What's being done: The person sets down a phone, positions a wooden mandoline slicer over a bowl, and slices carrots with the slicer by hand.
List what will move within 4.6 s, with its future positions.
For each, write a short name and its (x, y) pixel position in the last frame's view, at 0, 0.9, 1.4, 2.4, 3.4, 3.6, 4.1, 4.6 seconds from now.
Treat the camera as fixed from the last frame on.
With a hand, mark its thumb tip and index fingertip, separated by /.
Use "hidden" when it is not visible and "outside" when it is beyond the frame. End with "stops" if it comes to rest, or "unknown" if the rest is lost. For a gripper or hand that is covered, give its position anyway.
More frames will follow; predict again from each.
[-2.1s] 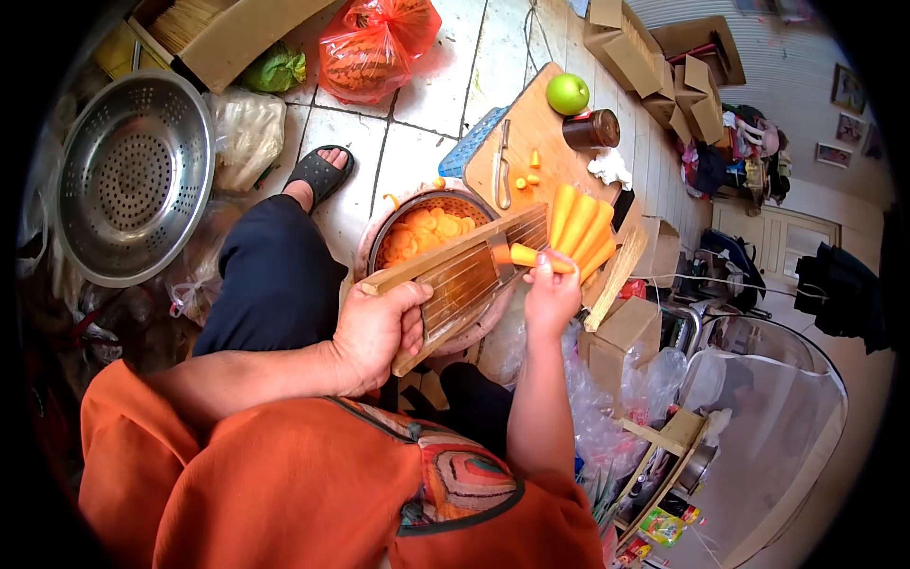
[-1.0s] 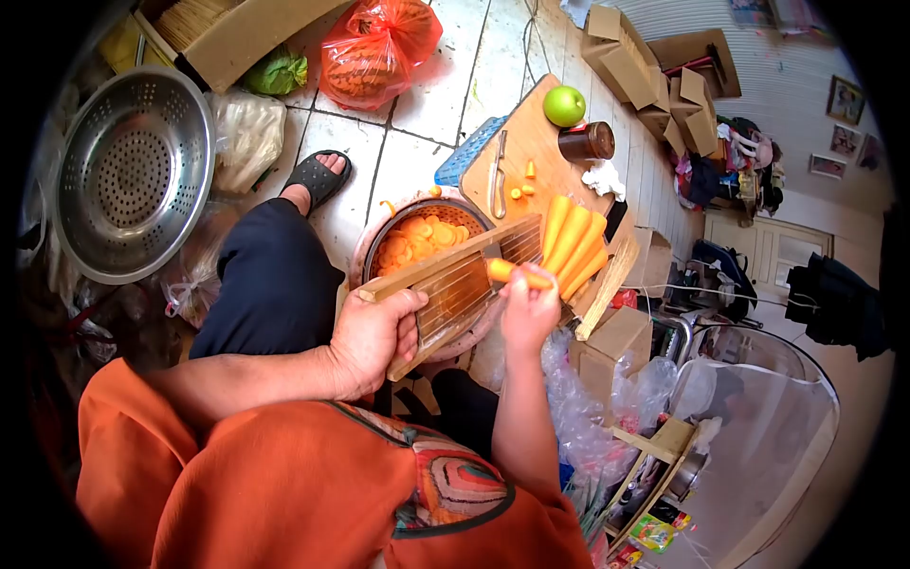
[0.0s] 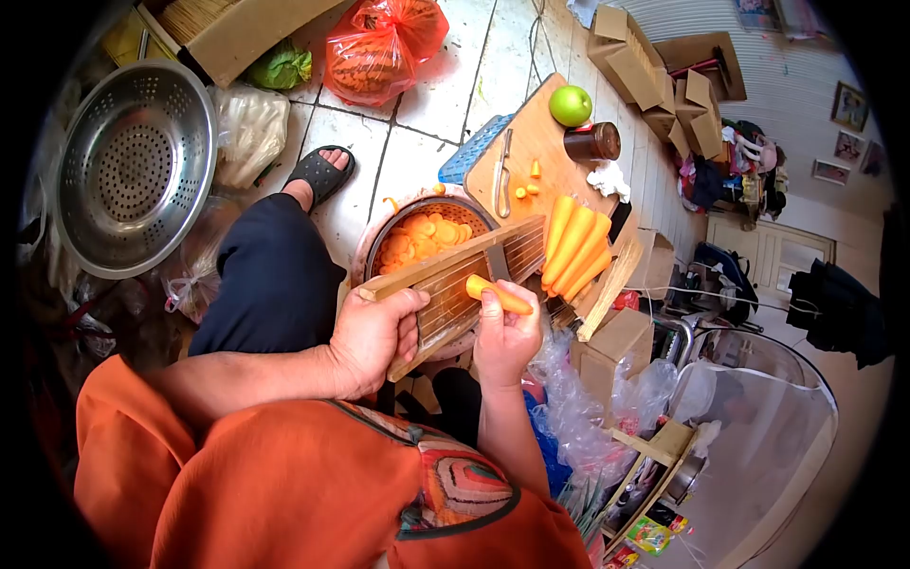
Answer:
peeled carrot piece: (498, 294) (527, 271) (517, 277) (525, 276) (513, 278) (501, 286) (505, 282) (521, 276)
right hand: (491, 288)/(503, 281) (517, 263)/(526, 264) (506, 269)/(519, 266) (523, 273)/(532, 267) (513, 280)/(522, 273) (499, 287)/(507, 277) (504, 280)/(511, 274) (514, 271)/(519, 268)

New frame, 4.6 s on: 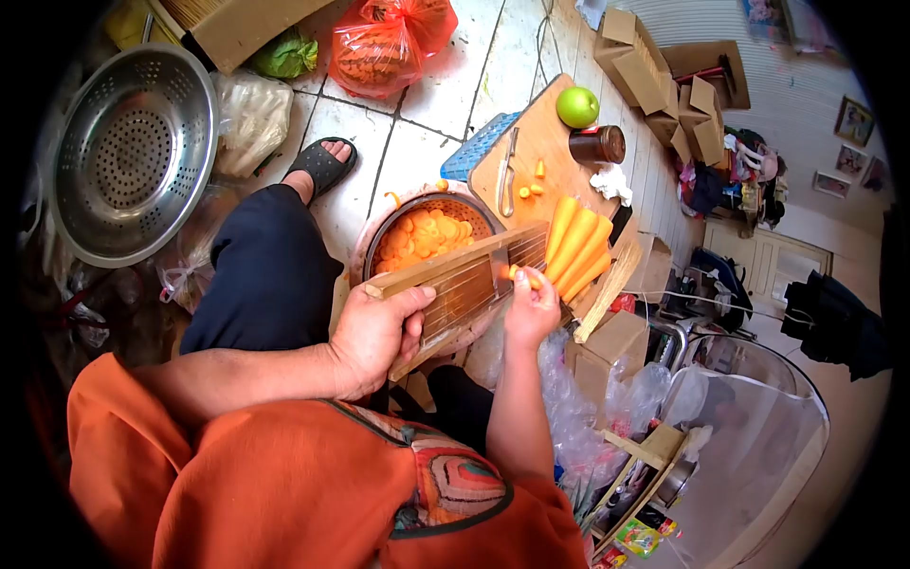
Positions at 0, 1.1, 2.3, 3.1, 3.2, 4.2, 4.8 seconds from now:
wooden mandoline slicer: (458, 292) (461, 290) (459, 287) (462, 286) (464, 284) (473, 272) (477, 273)
peeled carrot piece: (523, 276) (506, 284) (501, 283) (535, 231) (536, 215) (530, 175) (530, 175)
large peeled carrot: (576, 240) (576, 240) (576, 240) (576, 240) (576, 240) (579, 234) (590, 255)
left hand: (428, 288)/(416, 311) (429, 288)/(417, 307) (433, 292)/(422, 307) (437, 295)/(423, 307) (437, 295)/(423, 306) (427, 295)/(408, 302) (436, 276)/(423, 294)
right hand: (516, 271)/(522, 268) (496, 281)/(506, 274) (497, 280)/(508, 275) (541, 229)/(544, 232) (540, 213)/(543, 215) (558, 250)/(578, 258) (584, 283)/(597, 272)

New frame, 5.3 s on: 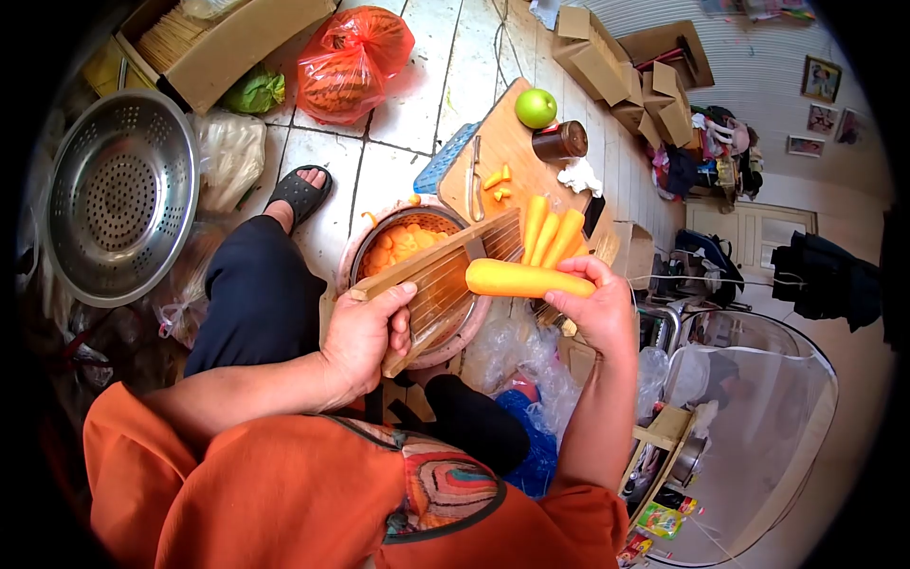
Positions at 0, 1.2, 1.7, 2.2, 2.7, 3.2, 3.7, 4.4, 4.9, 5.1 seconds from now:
large peeled carrot: (529, 280) (547, 251) (534, 264) (517, 285) (527, 274) (542, 260) (537, 260) (539, 257) (530, 267) (522, 272)
right hand: (547, 295)/(562, 266) (517, 255)/(532, 243) (505, 270)/(519, 256) (490, 282)/(501, 268) (488, 278)/(506, 265) (499, 262)/(513, 254) (498, 263)/(507, 254) (500, 253)/(505, 250) (491, 262)/(499, 258) (483, 267)/(493, 262)

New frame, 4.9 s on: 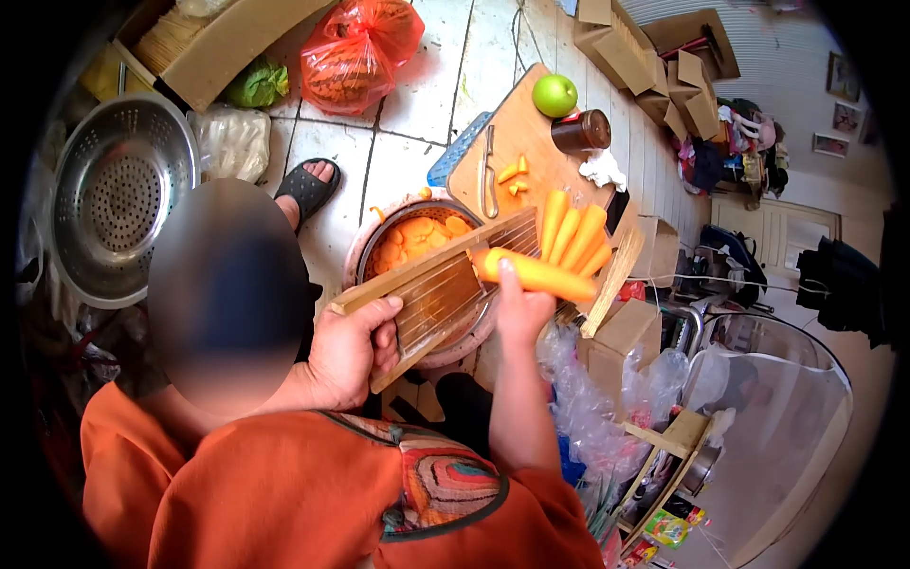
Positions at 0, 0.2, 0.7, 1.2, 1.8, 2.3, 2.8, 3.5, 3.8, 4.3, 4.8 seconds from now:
large peeled carrot: (540, 276) (529, 283) (551, 268) (526, 282) (542, 264) (506, 296) (509, 293) (540, 268) (539, 270) (535, 267) (506, 291)
right hand: (501, 264)/(511, 259) (491, 271)/(503, 265) (534, 266)/(545, 254) (496, 282)/(513, 269) (511, 262)/(519, 256) (483, 281)/(497, 270) (472, 287)/(489, 275) (509, 256)/(518, 253) (519, 266)/(532, 255) (510, 266)/(523, 257) (483, 286)/(501, 273)

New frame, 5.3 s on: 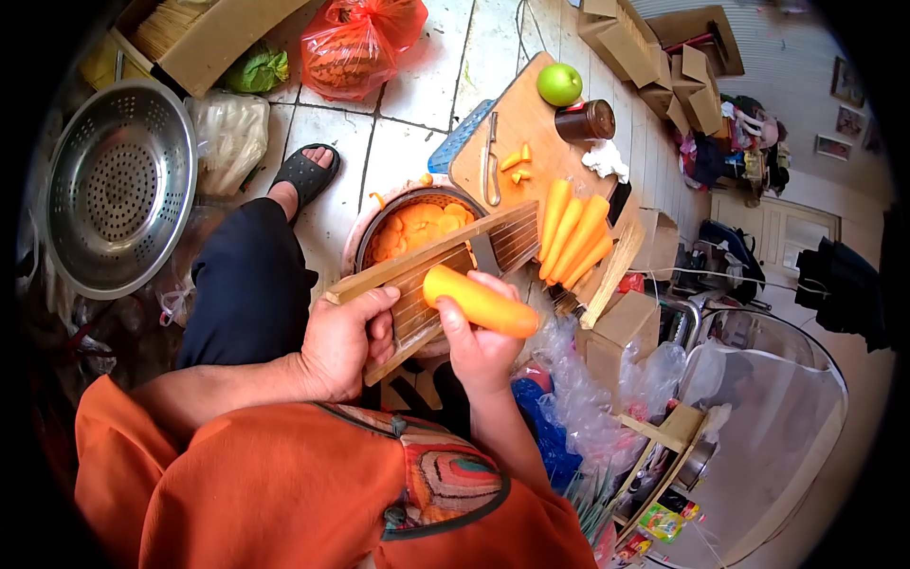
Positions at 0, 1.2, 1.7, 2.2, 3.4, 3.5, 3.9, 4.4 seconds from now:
wooden mandoline slicer: (432, 283) (430, 282) (439, 288) (451, 293) stops
large peeled carrot: (481, 302) (482, 298) (532, 255) (478, 302) (480, 298) (506, 282) (501, 284) (530, 265)
right hand: (464, 283)/(484, 270) (458, 277)/(479, 271) (517, 248)/(530, 241) (473, 298)/(500, 284) (479, 292)/(503, 280) (487, 282)/(508, 274) (481, 285)/(503, 274) (505, 260)/(513, 261)

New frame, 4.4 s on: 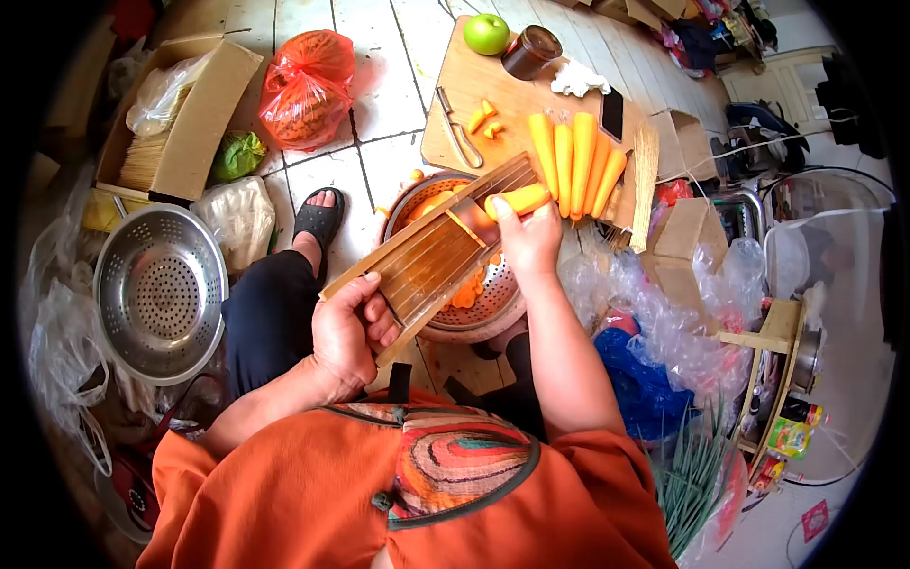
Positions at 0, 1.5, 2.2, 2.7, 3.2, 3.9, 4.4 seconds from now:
wooden mandoline slicer: (434, 250) (423, 252) (411, 256) stops
large peeled carrot: (518, 202) (509, 201) (497, 217) (513, 203) stops

